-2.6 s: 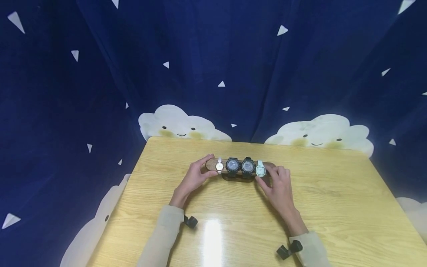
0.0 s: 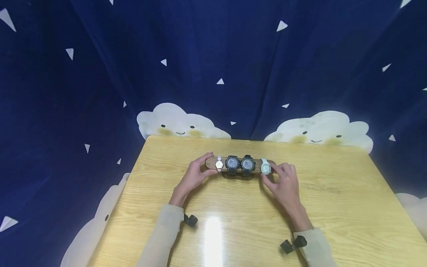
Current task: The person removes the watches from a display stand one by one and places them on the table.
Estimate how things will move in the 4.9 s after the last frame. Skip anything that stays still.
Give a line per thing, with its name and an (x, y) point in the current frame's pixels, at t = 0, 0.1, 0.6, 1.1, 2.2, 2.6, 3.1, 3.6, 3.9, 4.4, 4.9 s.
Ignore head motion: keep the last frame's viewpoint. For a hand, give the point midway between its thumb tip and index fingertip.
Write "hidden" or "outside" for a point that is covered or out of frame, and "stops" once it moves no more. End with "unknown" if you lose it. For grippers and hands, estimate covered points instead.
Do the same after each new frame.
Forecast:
mint green digital watch: (266, 168) (266, 168) (267, 168) (268, 167) (271, 167) (270, 167) (270, 167) (273, 167) (274, 167) (278, 166) (282, 166)
right hand: (268, 170) (268, 170) (269, 170) (270, 170) (274, 170) (273, 169) (272, 170) (275, 170) (277, 169) (281, 169) (285, 169)

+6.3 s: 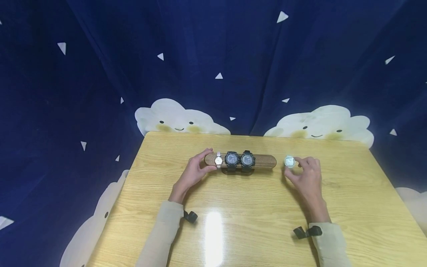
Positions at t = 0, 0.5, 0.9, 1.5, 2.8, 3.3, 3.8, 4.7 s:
mint green digital watch: (289, 162) (290, 161) (295, 161) (300, 163) (293, 165) (294, 165) (297, 164) (300, 165)
right hand: (293, 163) (293, 163) (298, 163) (303, 164) (298, 167) (297, 170) (299, 169) (281, 164)

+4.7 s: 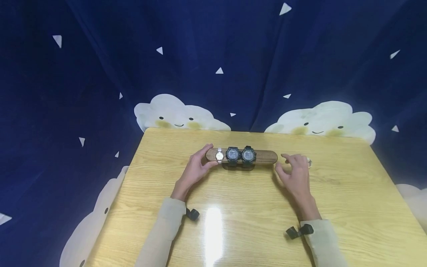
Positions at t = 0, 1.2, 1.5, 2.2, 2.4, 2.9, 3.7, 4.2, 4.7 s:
right hand: (281, 160) (255, 159) (253, 159) (251, 158) (251, 158) (250, 157) (249, 156) (251, 156) (253, 158)

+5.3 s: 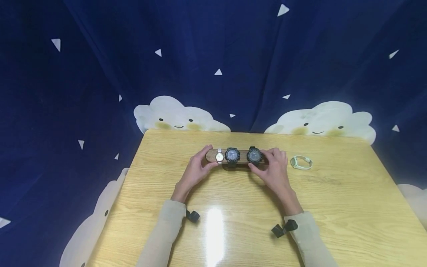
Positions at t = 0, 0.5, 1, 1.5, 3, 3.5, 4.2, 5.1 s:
black digital sports watch: (254, 156) (257, 155) (260, 155) (262, 155) (269, 155) (269, 155) (271, 155) (274, 155)
right hand: (256, 159) (259, 158) (262, 158) (264, 158) (271, 158) (272, 158) (274, 157) (277, 157)

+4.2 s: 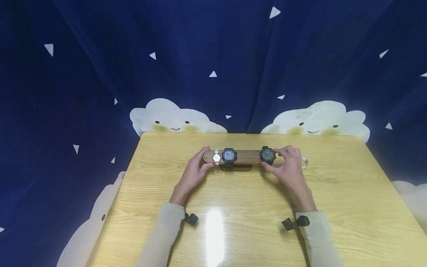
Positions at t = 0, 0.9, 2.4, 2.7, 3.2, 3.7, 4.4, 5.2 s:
black digital sports watch: (268, 155) (270, 155) (276, 155) (280, 155) (288, 158) (295, 157) (302, 157) (310, 157)
right hand: (270, 158) (273, 157) (279, 157) (283, 158) (290, 161) (297, 159) (304, 160) (312, 160)

